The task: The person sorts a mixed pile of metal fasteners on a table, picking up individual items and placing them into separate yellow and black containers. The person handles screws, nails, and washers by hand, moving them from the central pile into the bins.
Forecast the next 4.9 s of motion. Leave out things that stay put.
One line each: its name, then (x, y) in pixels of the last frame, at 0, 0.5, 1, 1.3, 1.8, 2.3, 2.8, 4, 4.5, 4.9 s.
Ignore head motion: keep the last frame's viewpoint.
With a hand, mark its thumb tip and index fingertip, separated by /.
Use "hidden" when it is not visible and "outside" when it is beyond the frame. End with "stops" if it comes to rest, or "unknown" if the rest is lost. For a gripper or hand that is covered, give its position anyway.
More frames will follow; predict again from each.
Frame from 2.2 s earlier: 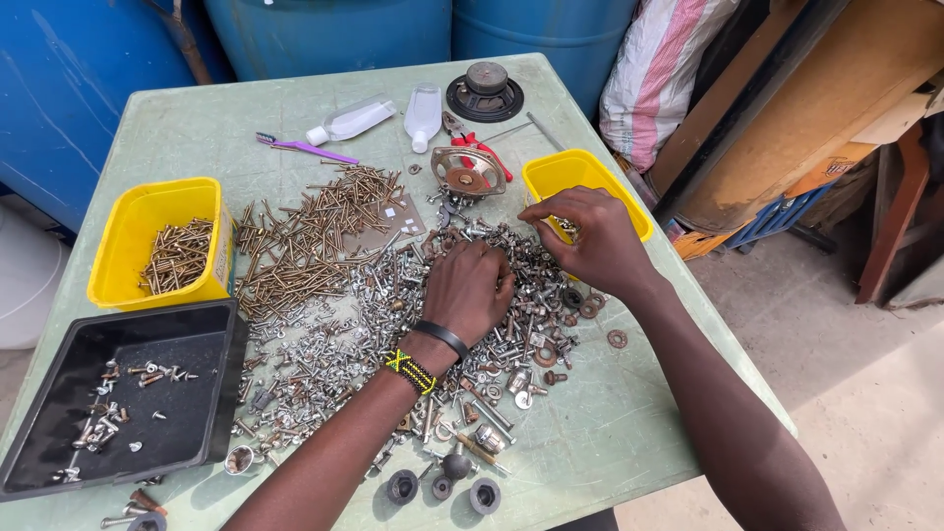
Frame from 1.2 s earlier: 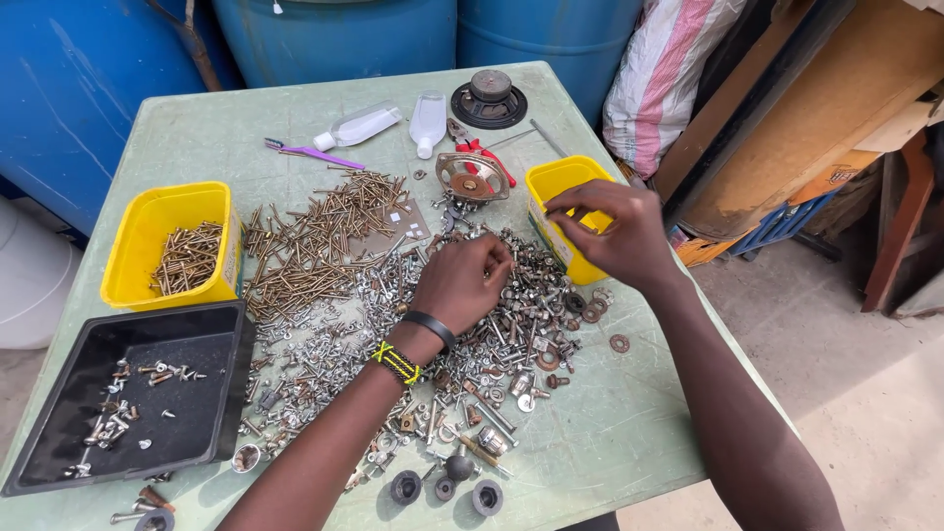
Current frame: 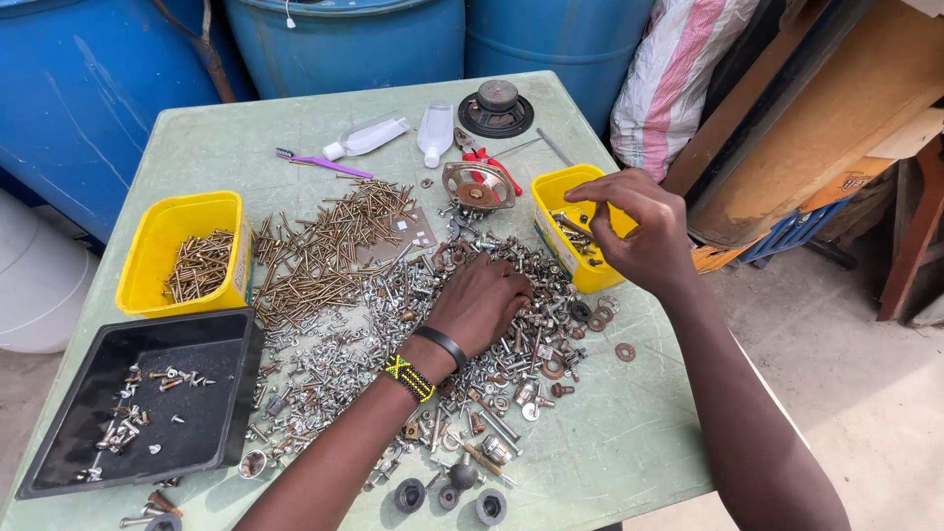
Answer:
left hand: (526, 300)/(523, 302) (529, 311)/(520, 310) (527, 267)/(527, 259) (517, 248)/(517, 238) (311, 269)/(318, 256) (358, 323)/(349, 300) (355, 316)/(346, 293) (316, 419)/(322, 405) (319, 407)/(321, 396) (325, 401)/(326, 396)
right hand: (596, 206)/(571, 196) (560, 240)/(536, 251) (569, 229)/(552, 220) (542, 249)/(532, 238) (526, 234)/(510, 235) (321, 279)/(306, 262) (241, 222)/(223, 212) (311, 376)/(298, 372) (125, 393)/(79, 381) (114, 394)/(69, 390)

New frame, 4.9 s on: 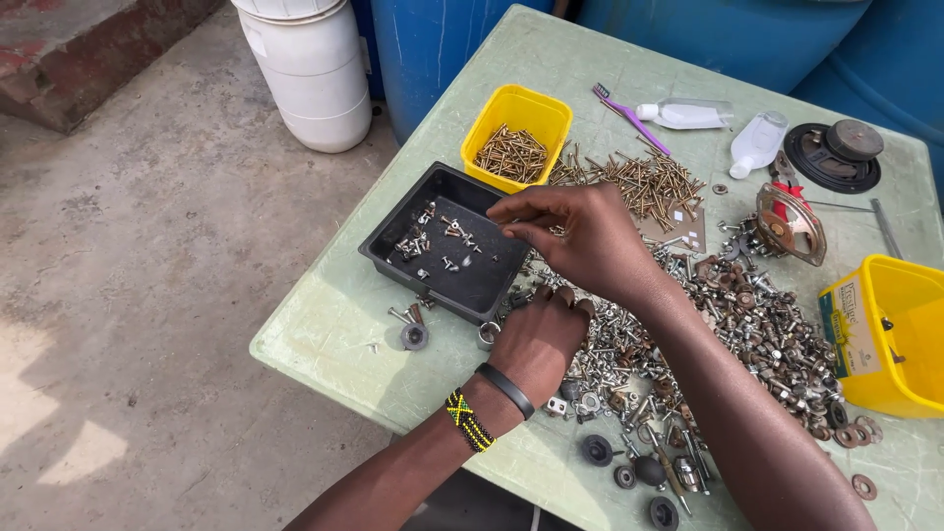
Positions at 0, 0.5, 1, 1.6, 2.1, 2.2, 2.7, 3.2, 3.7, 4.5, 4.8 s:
black plastic tray: (448, 243) (448, 243) (448, 243) (452, 247) (440, 241) (439, 234) (417, 212) (416, 212) (396, 214) (412, 225) (418, 238)
rusty bolt: (416, 314) (416, 314) (416, 314) (416, 314) (416, 314) (416, 314) (416, 314) (416, 314) (416, 314) (416, 314) (507, 335)
left hand: (570, 327)/(572, 323) (544, 283)/(533, 277) (559, 322)/(562, 312) (493, 322)/(506, 304) (424, 297)/(451, 299) (413, 286)/(442, 291) (375, 258)/(412, 263) (369, 261)/(406, 268) (348, 262)/(385, 269) (363, 286)/(397, 291) (392, 308)/(429, 303)
right hand: (507, 231)/(488, 209) (586, 237)/(560, 223) (573, 335)/(563, 315) (584, 261)/(572, 245) (501, 243)/(478, 189) (509, 244)/(482, 227) (416, 317)/(391, 286) (523, 319)/(497, 318) (419, 358)/(384, 349) (411, 389)/(385, 367) (527, 349)/(524, 328)

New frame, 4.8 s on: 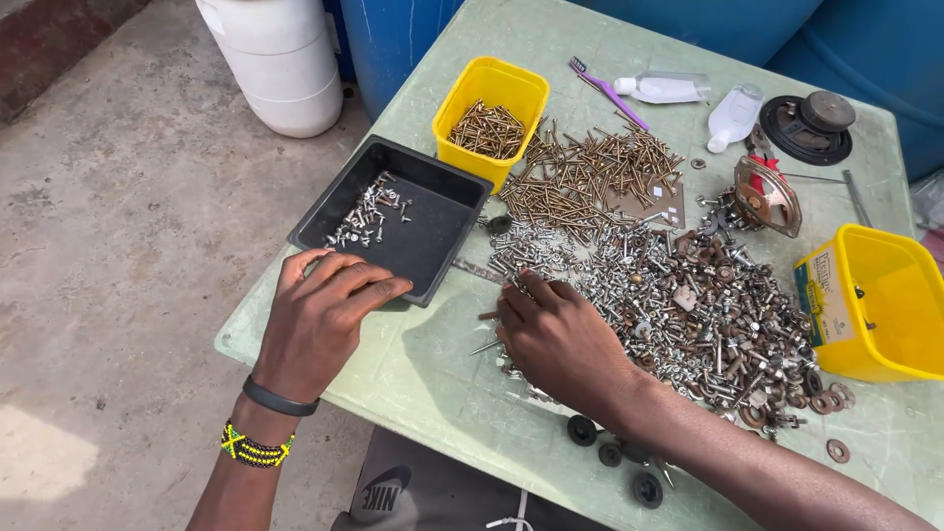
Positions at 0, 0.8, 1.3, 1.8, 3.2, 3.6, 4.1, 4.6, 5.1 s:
black plastic tray: (391, 217) (398, 215) (396, 211) (418, 215) stops
round black rubber foot: (499, 226) (527, 197) (538, 190) stops
small silver washer: hidden hidden hidden hidden hidden hidden (477, 199) (444, 228) (444, 228)
left hand: (366, 292)/(405, 285) (374, 280)/(408, 274) (342, 269)/(400, 268) (498, 330)/(565, 300) (496, 244)/(493, 220) (446, 230)/(443, 221) (399, 241)/(415, 232) (398, 253)/(416, 244) (410, 234)/(430, 210)
right hand: (509, 328)/(506, 307) (498, 255)/(507, 222) (455, 258)/(473, 225) (593, 283)/(565, 265) (543, 197)/(539, 177) (525, 189)/(522, 176) (503, 203)/(492, 186) (500, 211)/(476, 173) (496, 222)/(481, 208)

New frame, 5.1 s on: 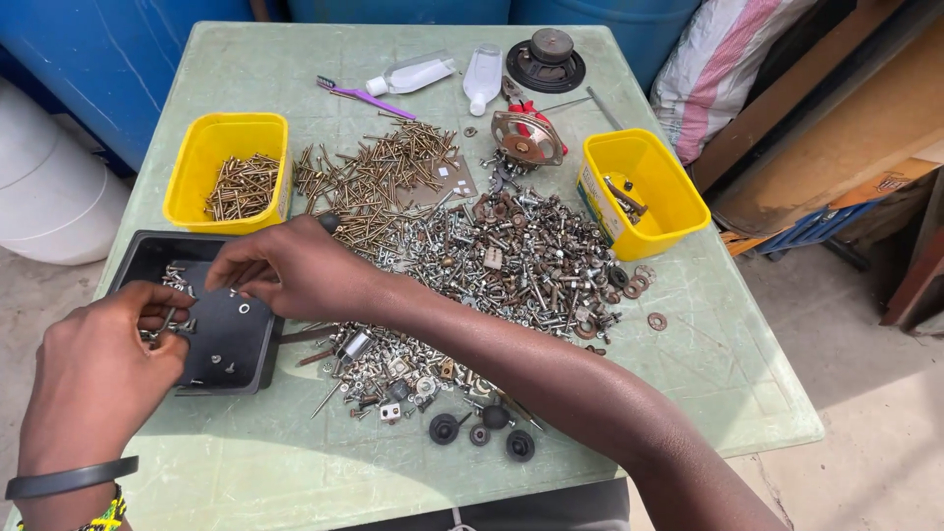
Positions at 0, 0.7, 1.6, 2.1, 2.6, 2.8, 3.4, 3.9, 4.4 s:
short silver screw: hidden hidden (382, 298) (160, 265) hidden hidden hidden hidden hidden
left hand: (164, 344)/(183, 308) (143, 289)/(134, 291) (328, 298)/(351, 290) (336, 293)/(356, 288) (345, 293)/(366, 264) (345, 289)/(357, 247) (335, 255)/(345, 262) (357, 278)/(356, 236) (358, 282)/(367, 267)
right hand: (249, 290)/(215, 289) (350, 274)/(329, 273) (390, 308)/(379, 299) (185, 250)/(160, 233) (130, 267)/(50, 230) (148, 291)/(76, 272) (84, 286)/(11, 240) (362, 253)/(331, 241) (398, 328)/(388, 311)

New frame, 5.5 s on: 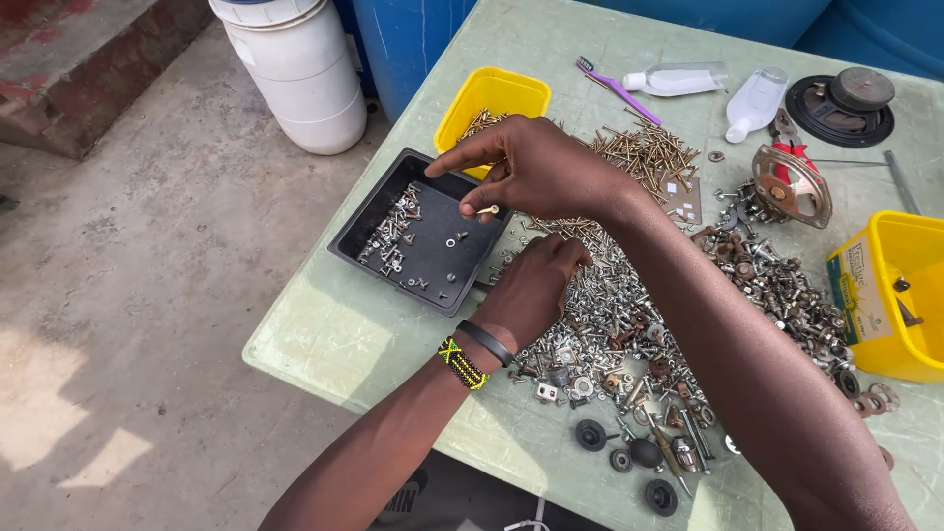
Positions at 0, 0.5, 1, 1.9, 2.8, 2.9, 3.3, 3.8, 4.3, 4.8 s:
brass screw: (485, 211) (503, 182) hidden hidden hidden hidden hidden hidden hidden hidden
left hand: (571, 275)/(584, 264) (576, 273)/(581, 263) (583, 261)/(570, 280) (584, 236)/(602, 232) (563, 217)/(587, 210) (585, 240)/(604, 233) (577, 280)/(603, 270) (576, 253)/(600, 248) (434, 183)/(454, 181) (386, 176)/(404, 171)
right hand: (464, 208)/(427, 166) (480, 183)/(451, 117) (529, 83)/(533, 81) (630, 282)/(619, 273) (574, 249)/(557, 244) (583, 316)/(574, 292) (602, 321)/(592, 301) (608, 298)/(603, 291) (519, 182)/(525, 163) (457, 175)/(456, 165)

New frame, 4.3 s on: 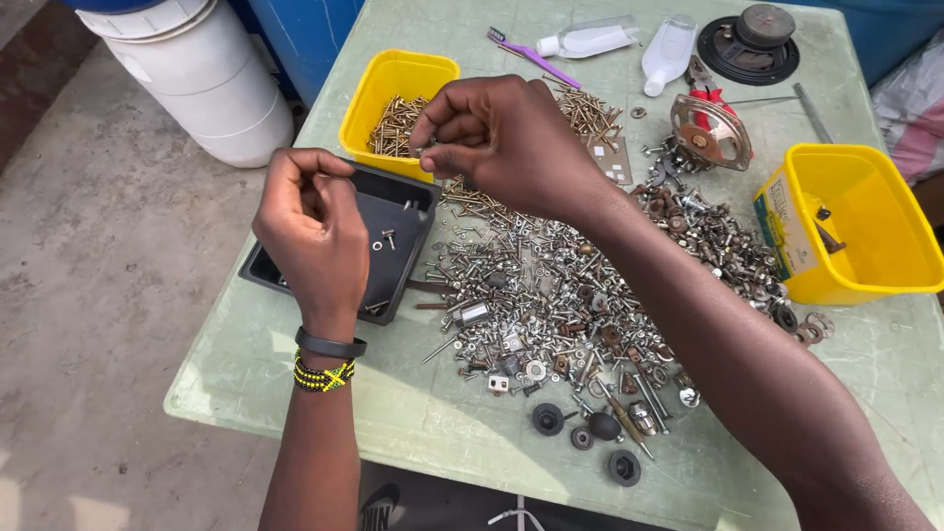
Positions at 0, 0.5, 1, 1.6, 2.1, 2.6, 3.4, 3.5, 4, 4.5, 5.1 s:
left hand: (322, 183)/(344, 177) (264, 183)/(282, 175) (261, 185)/(279, 176) (275, 181)/(290, 170) (275, 174)/(292, 166) (680, 303)/(689, 308) (631, 291)/(637, 309) (639, 262)/(636, 277) (602, 260)/(590, 274) (559, 60)/(543, 17) (406, 25)/(407, 19)
right hand: (417, 168)/(418, 146) (350, 170)/(347, 159) (340, 167)/(333, 168) (331, 144)/(325, 143) (413, 167)/(353, 173) (541, 183)/(525, 159) (531, 150)/(530, 146) (537, 148)/(535, 144) (425, 35)/(423, 32) (591, 15)/outside (522, 190)/(503, 149)

